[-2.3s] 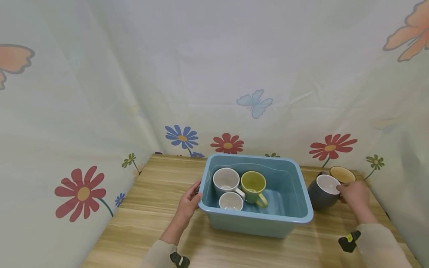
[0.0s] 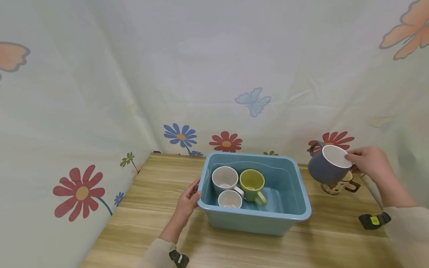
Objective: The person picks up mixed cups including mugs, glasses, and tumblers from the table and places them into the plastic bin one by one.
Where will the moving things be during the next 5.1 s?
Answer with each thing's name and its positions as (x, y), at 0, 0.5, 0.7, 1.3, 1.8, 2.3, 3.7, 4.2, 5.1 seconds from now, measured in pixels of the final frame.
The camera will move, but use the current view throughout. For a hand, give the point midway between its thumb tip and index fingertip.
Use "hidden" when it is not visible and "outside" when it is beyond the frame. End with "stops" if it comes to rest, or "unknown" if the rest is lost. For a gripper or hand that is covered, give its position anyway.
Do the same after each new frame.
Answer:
dark gray mug with white interior: (330, 165) (323, 161) (320, 161) (311, 162) (303, 163) (292, 167) (271, 186) (270, 191) (268, 196)
right hand: (339, 156) (332, 151) (329, 152) (317, 150) (306, 149) (291, 152) (264, 170) (261, 175) (259, 183)

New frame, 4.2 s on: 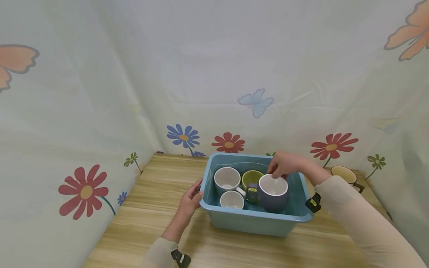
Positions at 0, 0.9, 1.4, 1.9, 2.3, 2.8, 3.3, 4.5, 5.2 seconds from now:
dark gray mug with white interior: (273, 192) (271, 197) (269, 199) (268, 200) (268, 203) (266, 205) (262, 207) stops
right hand: (263, 177) (261, 185) (259, 186) (259, 187) (262, 189) (258, 192) (252, 196) (247, 200) (246, 199)

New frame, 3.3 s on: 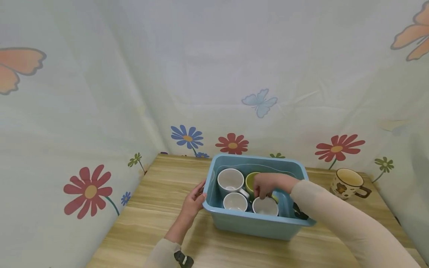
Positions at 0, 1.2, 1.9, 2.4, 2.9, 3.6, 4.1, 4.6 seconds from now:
right hand: (255, 197) (250, 200) (249, 200) (246, 194) (247, 180) (271, 173) (300, 168) (328, 162)

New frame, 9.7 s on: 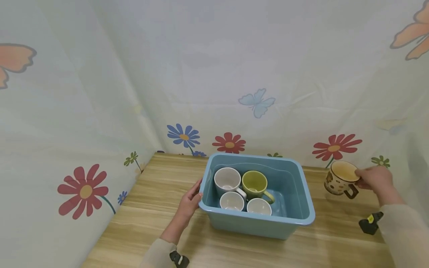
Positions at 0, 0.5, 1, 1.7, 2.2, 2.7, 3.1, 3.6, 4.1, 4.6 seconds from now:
cream patterned mug with brown handle: hidden hidden (330, 159) (311, 158) (296, 162) (288, 167) (286, 170) (283, 174) stops

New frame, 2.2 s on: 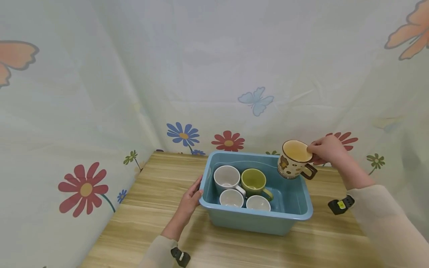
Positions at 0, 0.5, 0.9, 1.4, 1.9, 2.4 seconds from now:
cream patterned mug with brown handle: (294, 159) (286, 164) (284, 167) (282, 171) stops
right hand: (302, 151) (292, 157) (290, 159) (287, 164) stops

